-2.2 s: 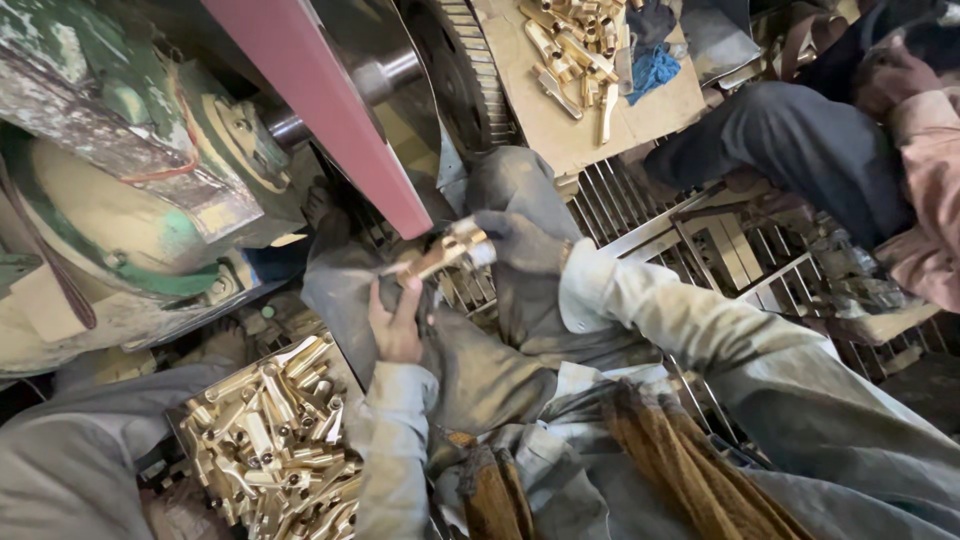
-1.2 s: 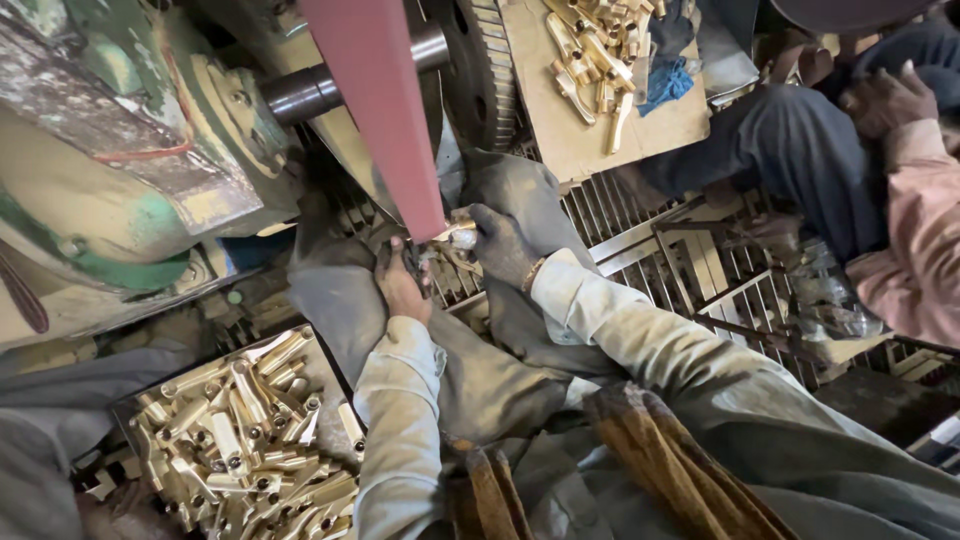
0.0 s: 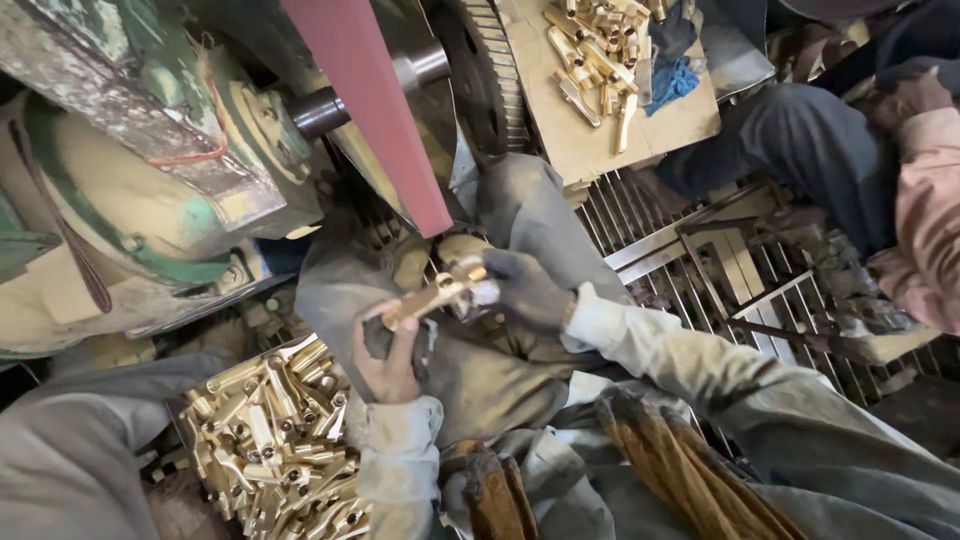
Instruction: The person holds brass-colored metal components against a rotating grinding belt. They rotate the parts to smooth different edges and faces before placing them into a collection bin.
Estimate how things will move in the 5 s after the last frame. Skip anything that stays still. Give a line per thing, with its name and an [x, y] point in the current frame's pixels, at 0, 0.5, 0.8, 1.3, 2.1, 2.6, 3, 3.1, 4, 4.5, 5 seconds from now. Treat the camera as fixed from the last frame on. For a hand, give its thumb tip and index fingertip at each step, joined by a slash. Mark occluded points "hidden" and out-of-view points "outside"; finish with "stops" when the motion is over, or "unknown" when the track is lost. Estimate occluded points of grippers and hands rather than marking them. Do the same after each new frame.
brass handle: [432, 295] [417, 245] [420, 239] [428, 236] [426, 247] [465, 322] [492, 302] [525, 235] [661, 20] hidden hidden
dark cloth pad: [393, 339] [382, 271] [388, 266] [397, 264] [417, 269] [414, 365] [436, 335] [420, 330] [421, 332] [373, 498] [372, 447]
left hand: [409, 317]/[392, 300] [387, 252]/[381, 250] [397, 245]/[389, 247] [411, 240]/[397, 248] [433, 249]/[407, 252] [415, 345]/[411, 311] [450, 322]/[440, 302] [433, 315]/[423, 300] [411, 320]/[412, 307] [368, 465]/[368, 468] [384, 423]/[371, 425]
right hand: [472, 287]/[456, 269] [441, 243]/[431, 239] [443, 229]/[433, 223] [438, 228]/[427, 226] [440, 247]/[422, 249] [518, 341]/[507, 298] [529, 308]/[514, 298] [556, 256]/[543, 249] [662, 24]/[668, 6] [545, 225]/[544, 216] [524, 219]/[528, 212]

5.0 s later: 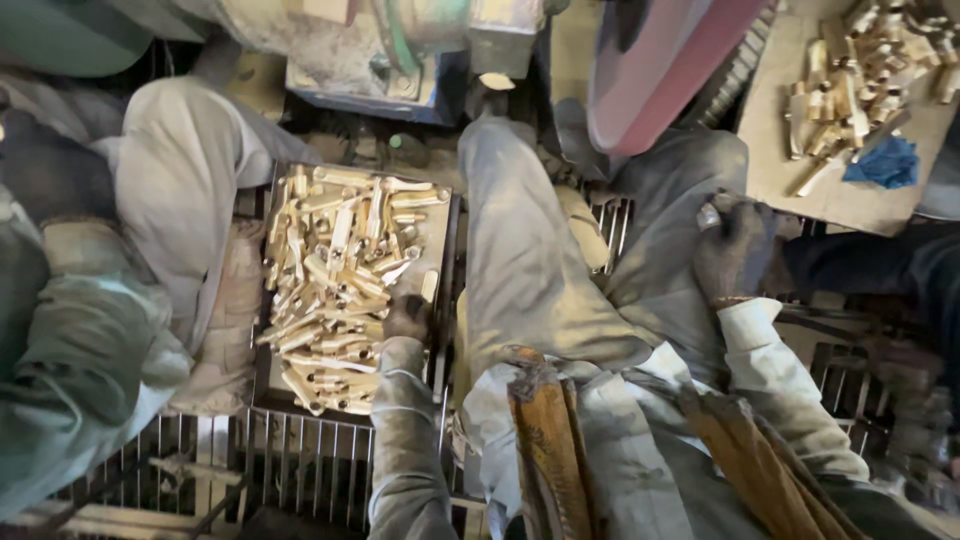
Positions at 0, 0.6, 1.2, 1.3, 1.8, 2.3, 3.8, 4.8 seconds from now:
brass handle: [429, 288] [428, 308] [561, 289] [580, 287] [663, 293] [645, 193] [643, 169] [620, 182]
dark cloth pad: [408, 314] [406, 322] [464, 307] [476, 303] [561, 282] [574, 194] [574, 184] [565, 191]
left hand: [429, 302]/[418, 296] [433, 325]/[430, 315] [538, 306]/[543, 282] [561, 315]/[574, 288] [576, 288]/[580, 264] [593, 197]/[593, 186] [591, 179]/[585, 168] [579, 183]/[572, 166]
right hand: [706, 208]/[715, 204] [711, 218]/[718, 208] [580, 311]/[580, 282] [594, 310]/[593, 286] [683, 317]/[664, 288] [660, 214]/[656, 189] [649, 188]/[660, 164] [632, 194]/[629, 181]

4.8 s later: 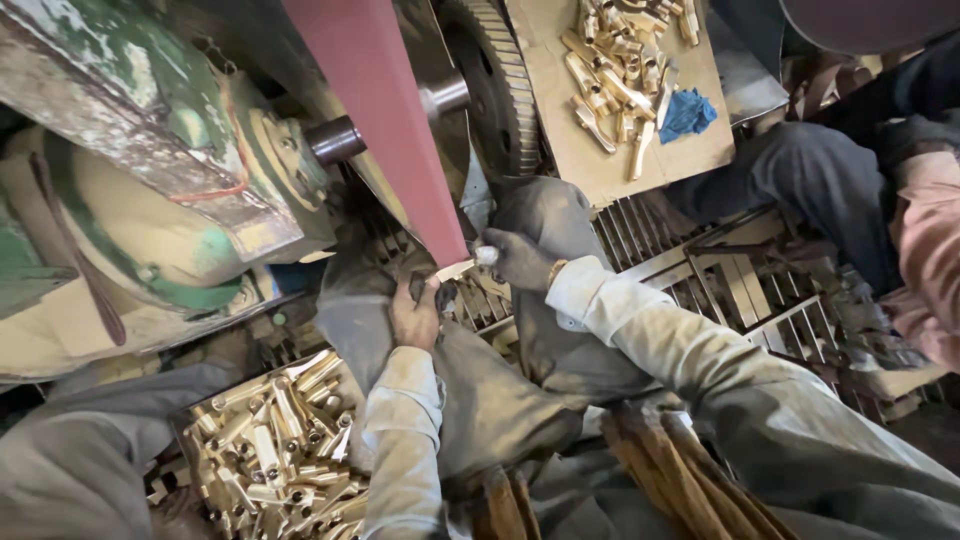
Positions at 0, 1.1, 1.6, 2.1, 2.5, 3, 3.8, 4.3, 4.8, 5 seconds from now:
brass handle: [458, 268] [529, 291] [546, 272] [541, 283] [533, 365] [508, 360] [472, 261] [496, 302] [469, 259] [467, 257]
dark cloth pad: [427, 291] hidden hidden hidden [371, 435] [444, 391] [439, 283] [449, 336] [439, 288] [438, 283]
left hand: [434, 279]/[420, 266] [544, 458]/[547, 442] [527, 467]/[530, 449] [469, 488]/[478, 462] [394, 419]/[354, 414] [459, 390]/[450, 355] [447, 269]/[447, 266] [455, 316]/[463, 316] [451, 278]/[448, 270] [448, 271]/[444, 267]
right hand: [481, 260]/[472, 252] [566, 288]/[553, 291] [580, 274]/[566, 273] [575, 282]/[560, 276] [572, 358]/[568, 328] [539, 368]/[532, 331] [506, 249]/[496, 246] [529, 311]/[510, 281] [497, 256]/[483, 236] [491, 250]/[481, 234]

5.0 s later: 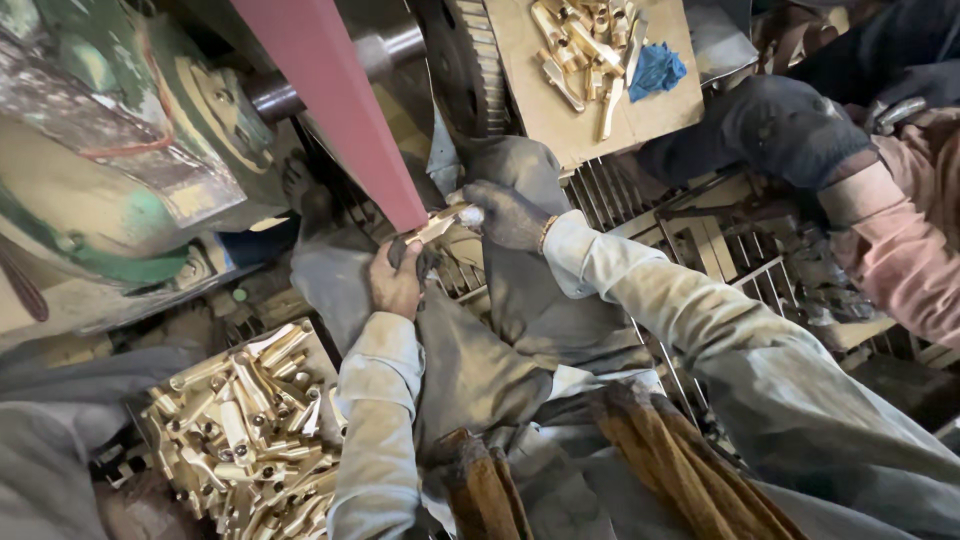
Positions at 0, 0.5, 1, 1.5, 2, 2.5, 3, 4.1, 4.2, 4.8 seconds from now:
brass handle: [437, 228] [439, 222] [437, 223] [450, 264] [471, 275] [442, 231] [440, 222] [444, 221] [443, 221] [422, 251]
dark cloth pad: [408, 256] [410, 252] [407, 254] [412, 297] [426, 315] [419, 270] [423, 250] [437, 249] [433, 252] [377, 280]
left hand: [417, 244]/[414, 240] [417, 236]/[411, 230] [416, 239]/[412, 237] [425, 286]/[422, 272] [428, 303]/[428, 287] [395, 251]/[415, 246] [399, 233]/[412, 230] [414, 215]/[430, 214] [412, 224]/[434, 222] [381, 264]/[383, 261]
right hand: [462, 220]/[451, 202] [458, 219]/[452, 209] [459, 220]/[453, 207] [490, 257]/[472, 241] [508, 268]/[487, 245] [470, 209]/[460, 208] [469, 206]/[461, 200] [468, 214]/[464, 195] [477, 226]/[474, 206] [463, 244]/[452, 226]

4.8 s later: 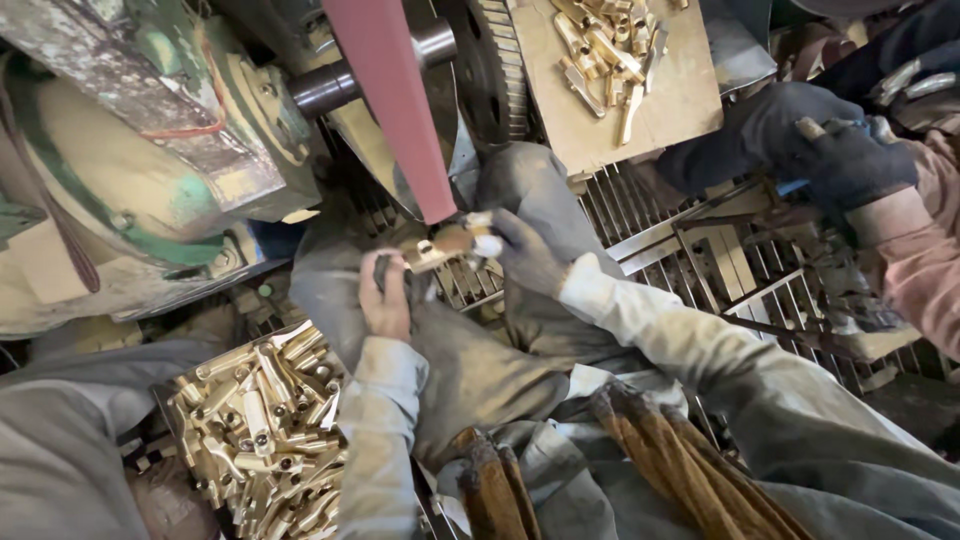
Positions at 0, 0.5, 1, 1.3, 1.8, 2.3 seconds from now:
brass handle: [438, 249] [434, 227] [436, 227] [437, 227] [433, 250] [514, 355]
dark cloth pad: [393, 276] [408, 247] [412, 246] [414, 247] [419, 277] [477, 373]
left hand: [398, 260]/[400, 258] [394, 228]/[397, 220] [401, 226]/[391, 218] [404, 228]/[399, 230] [420, 263]/[414, 260] [466, 335]/[455, 305]
right hand: [479, 243]/[468, 226] [466, 208]/[460, 204] [461, 208]/[449, 203] [456, 200]/[445, 201] [443, 231]/[440, 243] [515, 357]/[504, 301]

